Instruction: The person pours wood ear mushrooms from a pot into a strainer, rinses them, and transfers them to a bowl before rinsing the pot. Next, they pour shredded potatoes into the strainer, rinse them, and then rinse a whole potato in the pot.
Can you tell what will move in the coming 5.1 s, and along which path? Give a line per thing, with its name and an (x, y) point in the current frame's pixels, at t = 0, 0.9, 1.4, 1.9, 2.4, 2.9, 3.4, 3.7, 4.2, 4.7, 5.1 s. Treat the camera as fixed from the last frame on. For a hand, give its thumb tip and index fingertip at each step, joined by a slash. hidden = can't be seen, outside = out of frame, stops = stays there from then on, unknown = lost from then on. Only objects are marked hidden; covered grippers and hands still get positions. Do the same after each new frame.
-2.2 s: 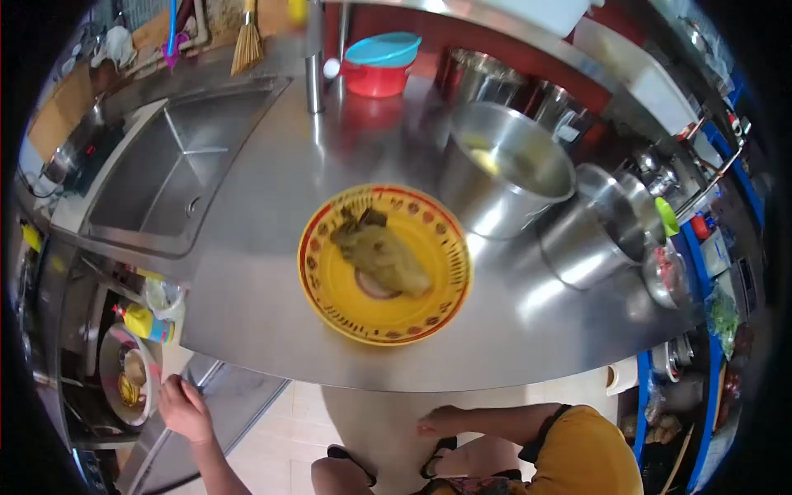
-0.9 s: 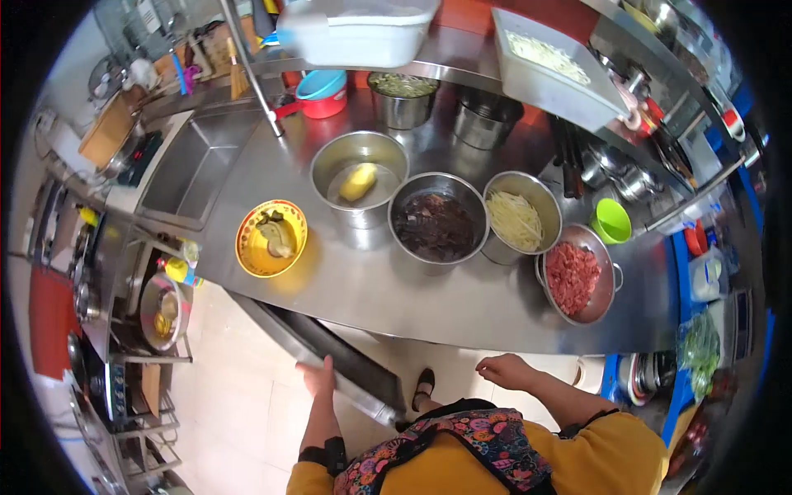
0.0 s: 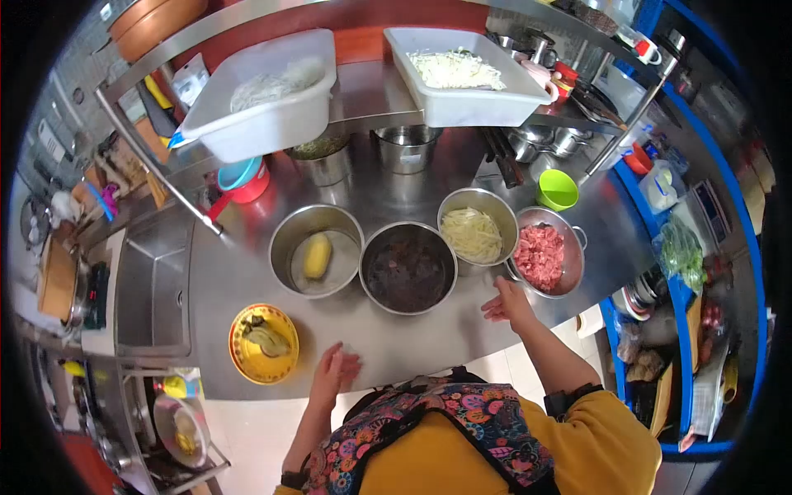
steel pot with whole potato: (317, 251) (266, 226) stops
steel pot with shredded potatoes: (478, 228) (401, 180) (359, 182) stops
empty steel pot: (407, 146) (407, 146) (419, 146) (464, 177) (619, 202) (622, 237) (614, 226) stops
teal plastic strainer: (240, 172) (240, 172) (240, 172) (240, 172) (240, 172) (240, 172) (240, 172) (240, 172) (240, 172) (230, 173) (192, 228)
left hand: (341, 352)/(341, 344) (274, 253)/(290, 250) (268, 249)/(284, 261) (338, 304)/(347, 303) (348, 302)/(355, 304) (388, 304)/(373, 301) (385, 340)/(375, 332) (346, 459)/(347, 450) outside outside/(225, 494) (153, 399)/(158, 393)
right hand: (498, 278)/(492, 286) (424, 195)/(419, 208) (422, 153)/(429, 132) (488, 179)/(498, 191) (630, 241)/(639, 249) (619, 251)/(627, 257) (611, 240)/(607, 239) (427, 340)/(422, 337) (241, 241)/(224, 219) (241, 180)/(250, 165) (216, 265)/(210, 249)

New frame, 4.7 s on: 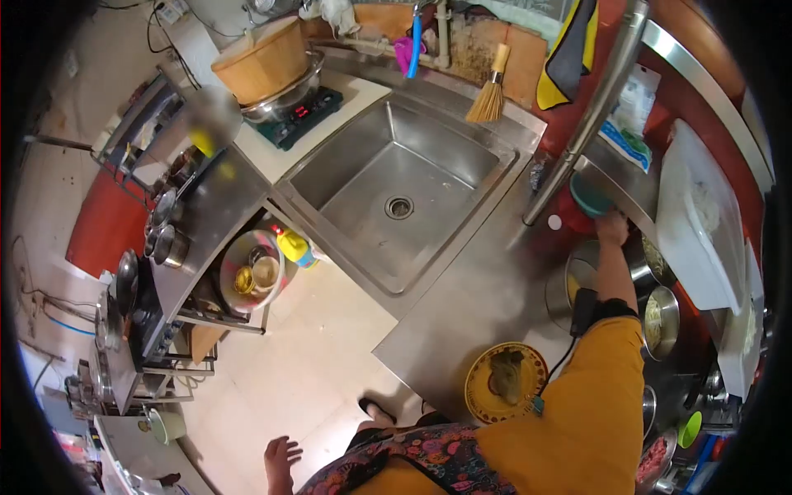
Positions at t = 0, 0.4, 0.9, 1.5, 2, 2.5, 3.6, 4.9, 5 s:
steel pot for wood ear mushrooms: (647, 410) (647, 410) (647, 410) (619, 425) (619, 391) (429, 162) (413, 110) (423, 150) (421, 158)
teal plastic strainer: (590, 196) (583, 252) (423, 274) (377, 232) (408, 219) (374, 167) (386, 140) (353, 150) (345, 147)
dark wood ear mushrooms: (625, 422) (625, 422) (625, 422) (619, 422) (615, 390) (427, 162) (400, 123) (410, 152) (410, 158)
left hand: (283, 441)/(287, 438) (318, 318)/(328, 313) (380, 264)/(404, 264) (345, 240)/(357, 234) (381, 217)/(383, 214) (356, 165)/(367, 157) (374, 137)/(379, 132) (332, 152)/(342, 148) (325, 145)/(334, 143)
right hand: (596, 214)/(609, 210) (571, 310)/(587, 298) (570, 441)/(569, 441) (602, 442)/(599, 435) (597, 442)/(593, 433) (425, 187)/(428, 192) (416, 132)/(439, 110) (413, 161)/(418, 163) (413, 167)/(421, 167)

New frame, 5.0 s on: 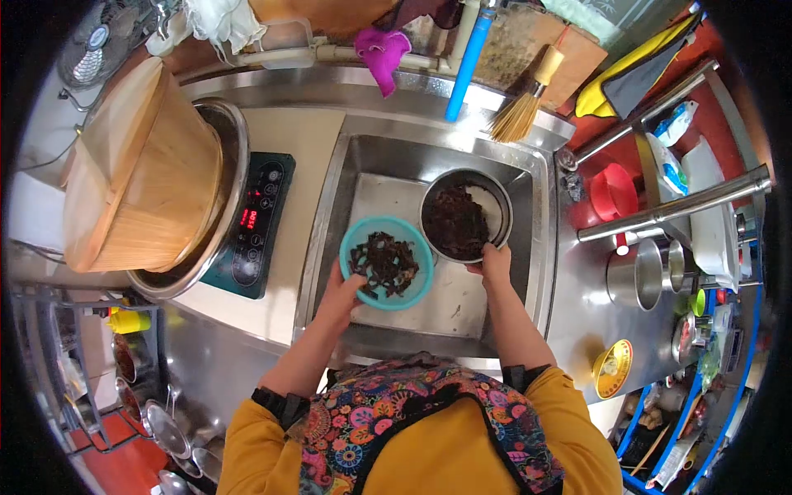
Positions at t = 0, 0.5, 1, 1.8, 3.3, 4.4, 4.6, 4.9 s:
steel pot for wood ear mushrooms: (467, 217) (425, 231) (422, 230) (422, 230) (422, 230) (420, 252) stops
teal plastic strainer: (386, 262) (431, 261) (364, 273) (365, 281) (364, 279) (372, 295) stops
dark wood ear mushrooms: (454, 222) (437, 225) (423, 229) (423, 229) (417, 225) (428, 254) (424, 251) (425, 259)
left hand: (362, 279)/(351, 256) (413, 297)/(444, 266) (355, 272)/(333, 256) (351, 278)/(334, 266) (379, 263)/(361, 240) (389, 256)/(386, 242) stops
right hand: (486, 245)/(484, 236) (450, 272)/(445, 269) (453, 237)/(465, 233) outside/(516, 21) (428, 237)/(413, 214) (400, 251)/(401, 242) (404, 256)/(403, 243) (417, 259)/(416, 251)

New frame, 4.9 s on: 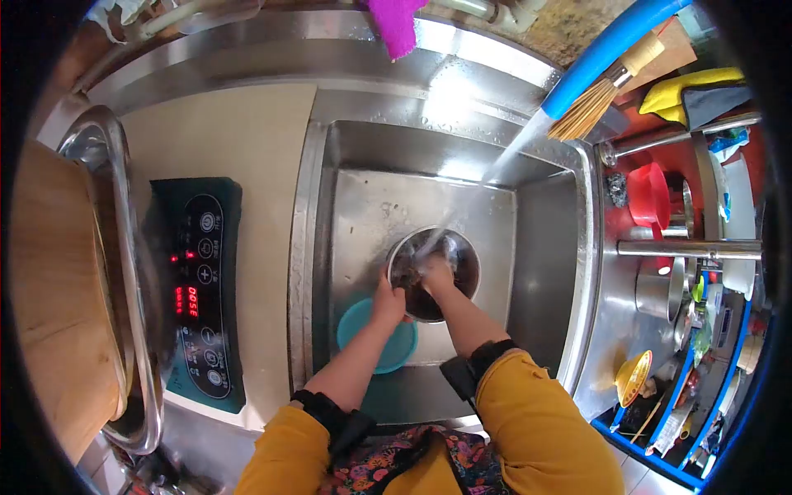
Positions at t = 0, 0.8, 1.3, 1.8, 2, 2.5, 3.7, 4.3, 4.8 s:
steel pot for wood ear mushrooms: (433, 273) (432, 274) (434, 273) (434, 273) (434, 273) (433, 273) (510, 249) (522, 229) (519, 226)
teal plastic strainer: (376, 335) (376, 335) (376, 335) (378, 334) (376, 334) (382, 339) (444, 280) (439, 275) (442, 272)
dark wood ear mushrooms: (433, 273) (432, 282) (434, 278) (435, 277) (439, 274) (439, 274) (504, 259) (502, 257) (505, 247)
left hand: (397, 290)/(387, 264) (402, 294)/(380, 265) (392, 288)/(365, 262) (378, 305)/(359, 279) (373, 315)/(359, 291) (364, 326)/(354, 311) (429, 306)/(411, 279) (420, 303)/(401, 276) (423, 303)/(407, 271)
right hand: (424, 277)/(422, 265) (440, 242)/(440, 231) unknown

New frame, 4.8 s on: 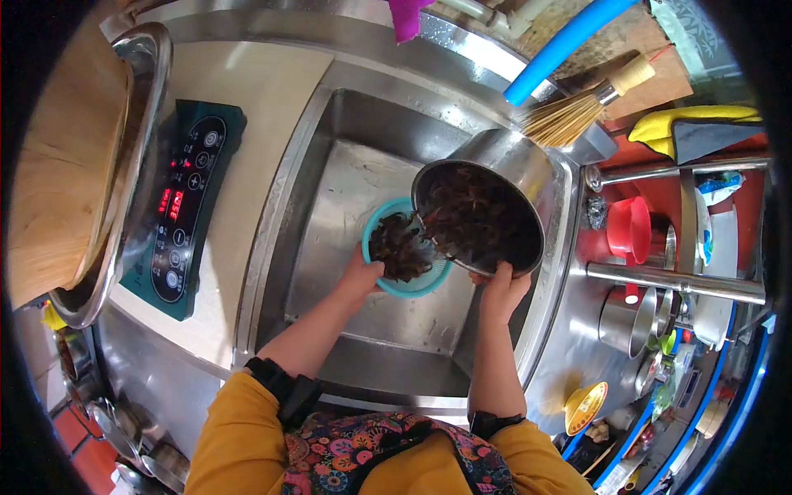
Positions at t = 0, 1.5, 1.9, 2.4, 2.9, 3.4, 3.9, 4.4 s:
steel pot for wood ear mushrooms: (483, 207) (477, 210) (474, 229) (463, 217) (479, 215) (491, 190) (518, 188) (483, 205)
teal plastic strainer: (407, 247) (416, 257) (409, 264) (422, 254) (431, 246) (437, 235) (443, 229) (432, 237)
dark wood ear mushrooms: (464, 220) (453, 235) (452, 237) (422, 259) (428, 257) (443, 240) (453, 226) (430, 262)
left hand: (381, 268)/(373, 237) (390, 273)/(383, 246) (383, 284)/(375, 253) (403, 265)/(395, 240) (415, 259)/(407, 231) (417, 257)/(406, 228) (418, 255)/(404, 221) (415, 254)/(404, 221)
right hand: (505, 261)/(506, 248) (500, 271)/(522, 245) (486, 273)/(485, 262) (488, 267)/(517, 248) (504, 263)/(533, 244) (516, 248)/(542, 228) (513, 250)/(519, 237) (514, 259)/(517, 238)

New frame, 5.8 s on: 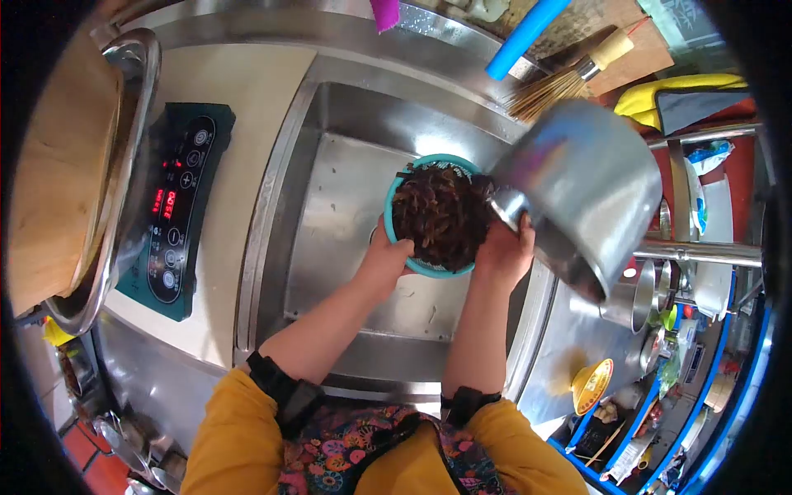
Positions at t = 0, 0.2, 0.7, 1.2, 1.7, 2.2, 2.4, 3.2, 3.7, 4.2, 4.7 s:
steel pot for wood ear mushrooms: (575, 196) (568, 181) (558, 174) (541, 161) (582, 311) (594, 347) stops
teal plastic strainer: (439, 215) (444, 211) (443, 209) (434, 215) (400, 231) (395, 210) (392, 212) (437, 231) (493, 308) (539, 405) (564, 429)
dark wood ear mushrooms: (441, 215) (446, 211) (444, 210) (434, 215) (400, 231) (396, 209) (393, 209) (438, 230) (494, 307) (541, 405) (565, 428)
red plastic water ladle: (627, 208) (627, 208) (627, 208) (627, 208) (627, 208) (627, 208) (627, 208) (680, 301) (531, 379) (541, 464) (556, 471)
left hand: (412, 245)/(400, 210) (414, 243)/(401, 206) (415, 240)/(403, 207) (408, 246)/(399, 215) (370, 263)/(375, 232) (367, 246)/(367, 210) (366, 256)/(365, 217) (409, 273)/(405, 232) (441, 326)/(455, 270) (525, 396)/(537, 375) (563, 420)/(570, 398)
right hand: (527, 219)/(524, 201) (525, 211)/(528, 203) (531, 211)/(538, 201) (520, 211)/(526, 200) (579, 360)/(569, 356) (633, 357)/(610, 365) (647, 267)/(641, 277) (688, 347)/(679, 348) (545, 448)/(558, 427) (531, 492)/(547, 477) (548, 487)/(555, 478)

